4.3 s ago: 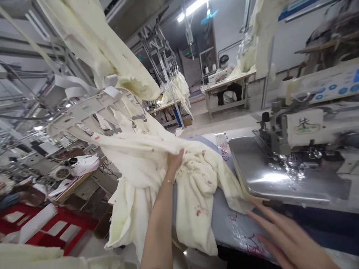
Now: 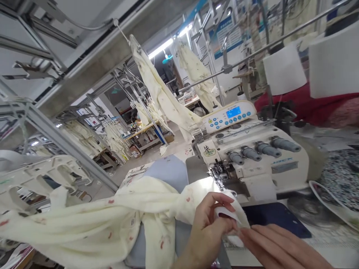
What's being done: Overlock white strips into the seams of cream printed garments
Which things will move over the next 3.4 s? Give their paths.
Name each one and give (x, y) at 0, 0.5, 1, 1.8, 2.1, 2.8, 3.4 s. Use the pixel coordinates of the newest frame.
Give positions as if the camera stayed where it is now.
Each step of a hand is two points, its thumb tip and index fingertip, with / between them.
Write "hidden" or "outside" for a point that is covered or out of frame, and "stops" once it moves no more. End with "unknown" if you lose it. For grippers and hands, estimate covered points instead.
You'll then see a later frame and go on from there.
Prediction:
cream printed garment: (140, 213) (141, 204) (149, 199) (148, 200) (147, 198) (144, 199) (134, 209)
white strip: (227, 214) (221, 198) (221, 195) (225, 200) (222, 196) (220, 192) (218, 191)
left hand: (230, 227)/(229, 205) (213, 182)/(214, 183) (214, 183)/(216, 184) (210, 183)/(202, 185) (211, 180)/(204, 181) (200, 183)/(205, 173) (211, 223)/(209, 217)

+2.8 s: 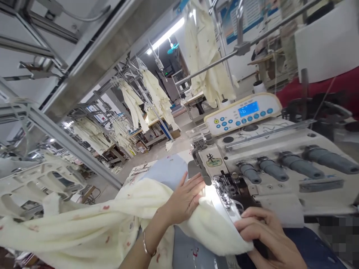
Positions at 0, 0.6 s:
cream printed garment: (135, 213) (121, 228)
left hand: (201, 195)/(208, 183) (211, 259)/(208, 250)
right hand: (244, 235)/(248, 247) (242, 245)/(231, 228)

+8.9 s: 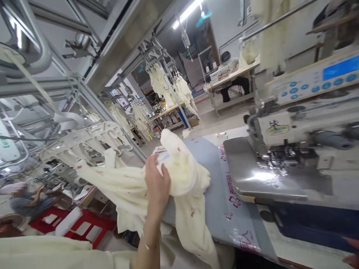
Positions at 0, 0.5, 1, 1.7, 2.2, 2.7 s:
cream printed garment: (154, 187) (155, 184) (153, 172) (161, 178) (165, 177) (172, 178)
left hand: (169, 165)/(170, 160) (184, 173)/(183, 177) (198, 181)/(201, 174) (230, 211)/(234, 227) (251, 231)/(274, 216) (245, 169)/(245, 173)

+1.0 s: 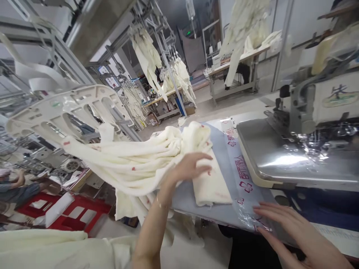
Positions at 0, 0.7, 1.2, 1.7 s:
cream printed garment: (157, 157) (169, 163) (177, 161) (184, 162)
left hand: (211, 167)/(213, 159) (257, 199)/(260, 216) (285, 220)/(317, 205) (272, 152)/(272, 157)
right hand: (259, 224)/(251, 209) (260, 215)/(260, 184) (350, 226)/(313, 207) (315, 203)/(305, 216)

